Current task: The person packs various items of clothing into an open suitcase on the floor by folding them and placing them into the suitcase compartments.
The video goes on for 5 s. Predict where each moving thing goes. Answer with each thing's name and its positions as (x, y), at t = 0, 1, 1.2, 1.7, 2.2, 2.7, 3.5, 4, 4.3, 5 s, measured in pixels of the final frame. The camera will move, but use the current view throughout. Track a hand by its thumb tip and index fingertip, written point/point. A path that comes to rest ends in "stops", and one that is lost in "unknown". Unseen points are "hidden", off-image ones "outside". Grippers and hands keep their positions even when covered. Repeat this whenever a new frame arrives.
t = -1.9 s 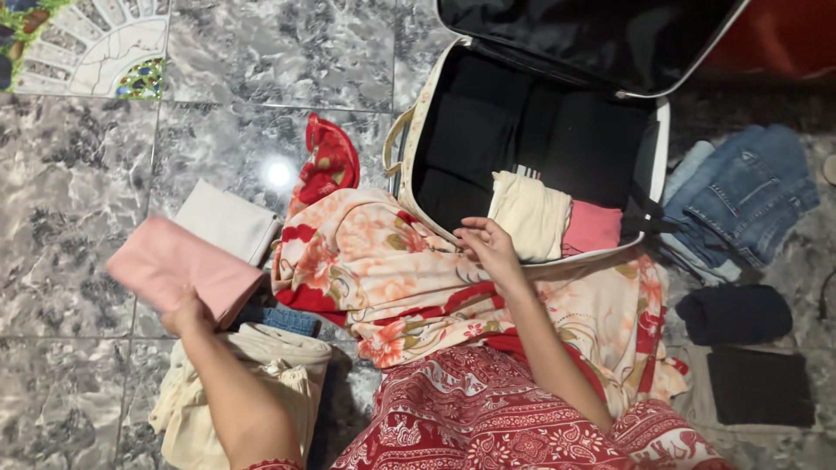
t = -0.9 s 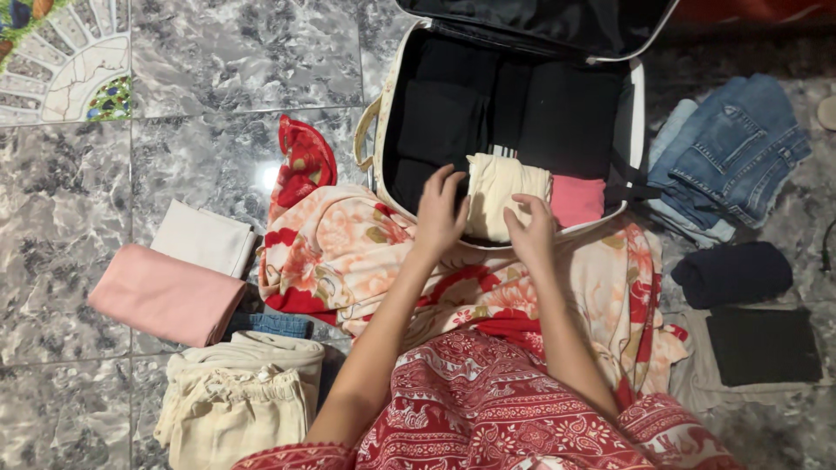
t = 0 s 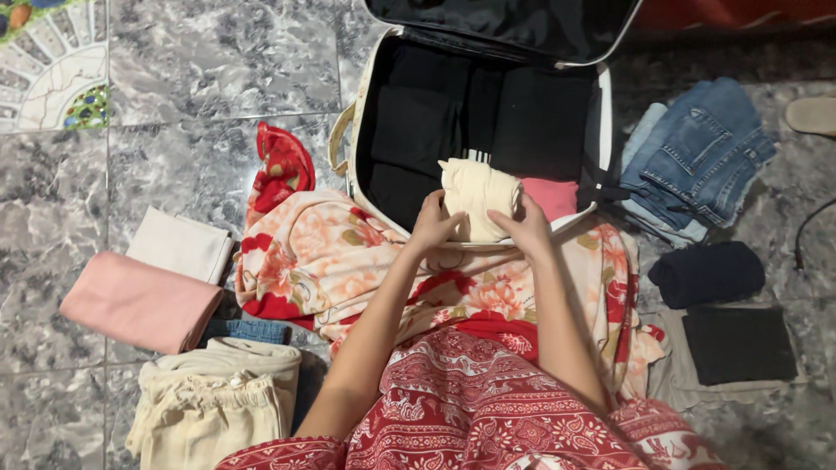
cream folded garment: (479, 200) (224, 243) (169, 234) (158, 236) stops
black folded garment: (411, 128) (411, 128) (411, 128) (411, 128) (411, 128) (411, 128) (406, 144) (410, 179) (352, 191) (241, 302)
left hand: (463, 214)/(443, 190) (209, 270)/(212, 256) (164, 252)/(166, 248) (229, 255)/(181, 259) (409, 178)/(388, 151) (389, 172)/(365, 172) (385, 167)/(376, 160) (385, 184)/(372, 159) (326, 214)/(312, 188) (222, 323)/(227, 326)
right hand: (491, 214)/(501, 195) (411, 207)/(410, 194) (423, 202)/(423, 190) (460, 202)/(461, 195) (462, 210)/(465, 201) (457, 179)/(466, 165) (431, 156)/(451, 139) (452, 171)/(465, 154) (399, 190)/(387, 175) (268, 310)/(269, 280)

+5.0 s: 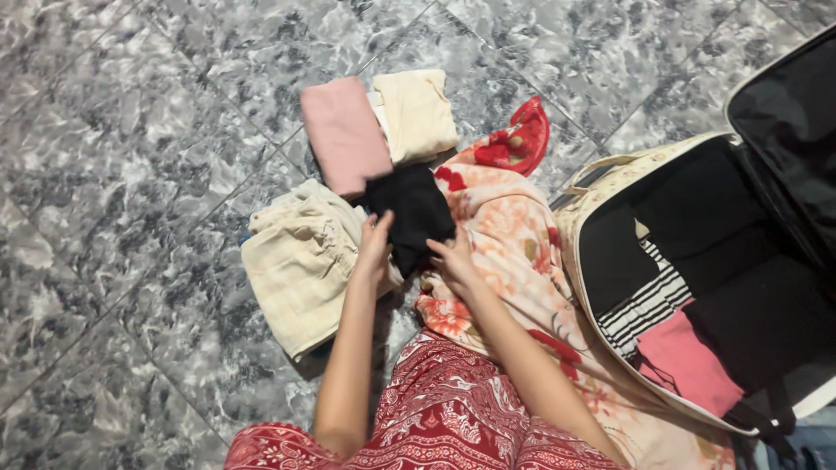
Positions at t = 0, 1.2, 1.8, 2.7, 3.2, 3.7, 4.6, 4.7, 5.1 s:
black folded garment: (613, 261) (613, 261) (615, 288) (620, 231) (406, 215) stops
black folded garment: (682, 191) (682, 191) (682, 191) (682, 191) (682, 191) (682, 191) (682, 191) (706, 239) (706, 242)
left hand: (388, 213)/(377, 214) (549, 245)/(550, 212) (599, 285)/(614, 256) (570, 235)/(572, 207) (380, 237)/(343, 213) (518, 221)/(512, 185) (648, 249)/(688, 211) (641, 264)/(689, 217) (635, 274)/(688, 225)
right hand: (428, 242)/(443, 220) (600, 311)/(610, 312) (588, 298)/(585, 298) (638, 281)/(657, 247) (433, 224)/(447, 196) (496, 239)/(498, 219) (676, 261)/(690, 267) (683, 254)/(682, 256) (681, 254)/(688, 252)

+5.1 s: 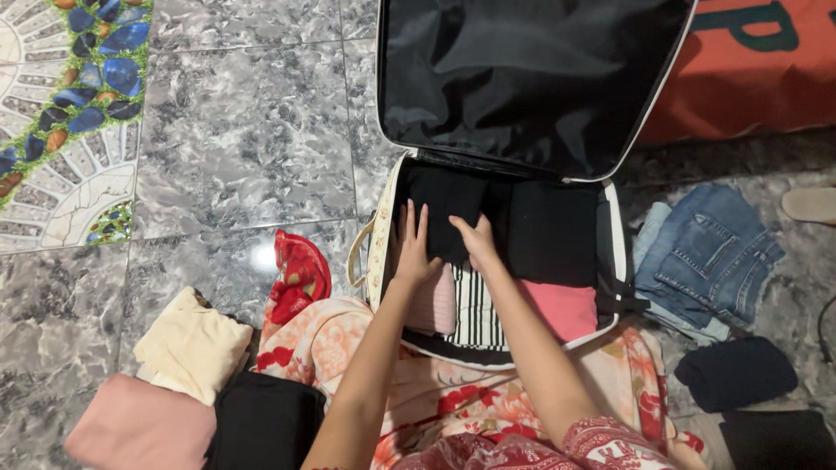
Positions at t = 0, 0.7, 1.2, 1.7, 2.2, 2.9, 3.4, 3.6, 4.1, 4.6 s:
black folded garment: (441, 209) (447, 263) (270, 261) (245, 255) stops
large black folded garment: (553, 232) (553, 232) (553, 232) (553, 232) (553, 232) (553, 232) (548, 225) (545, 228) (510, 258) (484, 283)
left hand: (443, 261)/(425, 205) (381, 275)/(409, 259) (247, 295)/(262, 273) (251, 291)/(233, 286) (332, 264)/(315, 251) (511, 241)/(486, 231) (525, 244)/(523, 234) (526, 250)/(523, 234) (485, 299)/(478, 265) (449, 345)/(452, 297)
right hand: (452, 217)/(457, 207) (490, 266)/(489, 238) (382, 290)/(377, 261) (429, 275)/(424, 263) (489, 266)/(484, 257) (541, 283)/(546, 271) (540, 287)/(537, 273) (557, 280)/(531, 271) (562, 285)/(543, 264) (524, 283)/(500, 265)

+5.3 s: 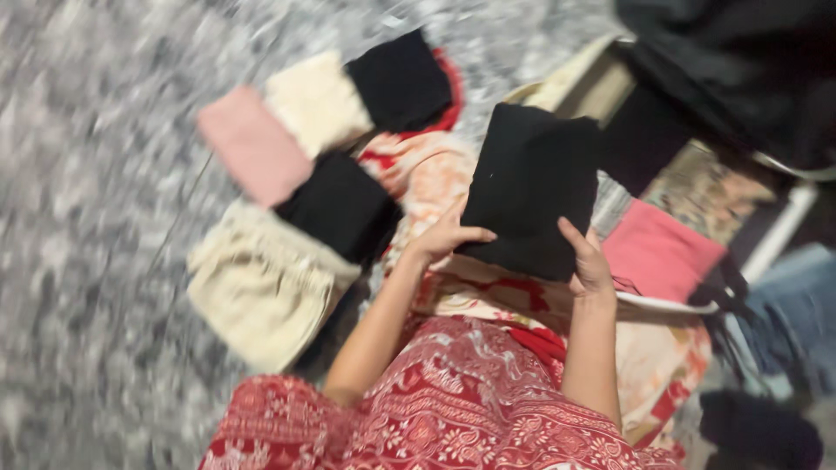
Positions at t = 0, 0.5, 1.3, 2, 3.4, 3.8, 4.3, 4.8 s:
large black folded garment: (533, 191) (339, 185) (328, 200) stops
bright pink folded garment: (661, 253) (661, 253) (661, 253) (653, 264) (637, 259) (628, 241) (528, 188) (383, 81)
left hand: (489, 240)/(492, 195) (315, 235)/(308, 250) (489, 221)/(490, 193) (572, 254)/(581, 237) (546, 261)/(553, 244) (566, 235)/(568, 223) (495, 205)/(497, 184) (376, 102)/(359, 98)
right hand: (563, 220)/(562, 198) (380, 193)/(372, 159) (473, 206)/(475, 186) (664, 274)/(687, 272) (629, 270)/(652, 253) (641, 259)/(670, 229) (565, 221)/(576, 187) (556, 219)/(563, 198)

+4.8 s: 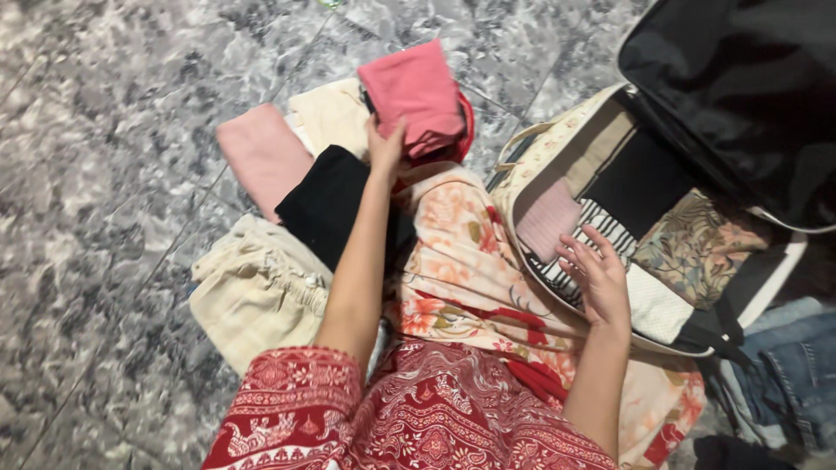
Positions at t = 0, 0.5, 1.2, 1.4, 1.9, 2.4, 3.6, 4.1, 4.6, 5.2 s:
pale pink ribbed garment: (549, 219) (549, 219) (549, 219) (562, 207) (549, 205) (556, 203) (542, 200) (364, 104) (321, 121) (313, 117)
left hand: (403, 118)/(385, 112) (507, 180)/(501, 156) (534, 256)/(559, 216) (539, 243)/(558, 211) (525, 185)/(514, 181) (539, 198)/(528, 168) (495, 210)/(491, 186) (325, 118)/(342, 104) (302, 141)/(275, 141) (272, 141)/(253, 128)
right hand: (577, 246)/(583, 226) (622, 268)/(624, 257) (558, 254)/(559, 249) (550, 251)/(543, 248) (544, 237)/(543, 241) (543, 244)/(552, 245) (562, 233)/(566, 209) (517, 218)/(511, 194) (533, 226)/(530, 217) (601, 277)/(618, 279)

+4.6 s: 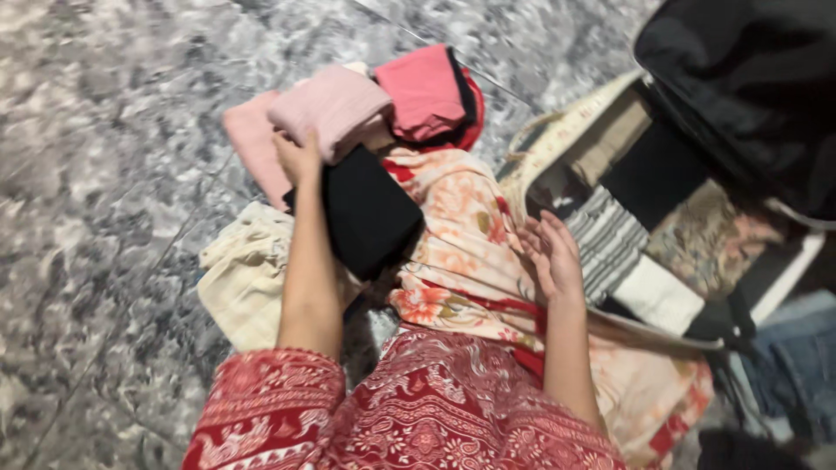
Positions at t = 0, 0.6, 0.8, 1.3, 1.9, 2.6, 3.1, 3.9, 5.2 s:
pale pink ribbed garment: (332, 110) (327, 106) (342, 126) stops
black and white striped garment: (602, 243) (597, 250) (591, 253) (611, 253) (466, 110) (399, 171) (291, 184) (312, 170) (312, 170)
beige garment with black trim: (609, 141) (609, 141) (609, 141) (609, 141) (609, 141) (609, 141) (609, 141) (609, 141) (632, 167)
left hand: (312, 129)/(284, 129) (282, 129)/(263, 116) (384, 156)/(382, 148) (596, 284)/(615, 258) (355, 70)/(365, 30) (233, 154)/(225, 132) (129, 244)/(79, 215) (564, 212)/(578, 197) (599, 161)/(608, 155)
right hand: (546, 222)/(543, 213) (611, 274)/(629, 276) (597, 282)/(612, 288) (610, 282)/(612, 282) (608, 260)/(608, 257) (536, 210)/(545, 209) (421, 161)/(425, 147) (635, 263)/(638, 261) (562, 216)/(586, 212)

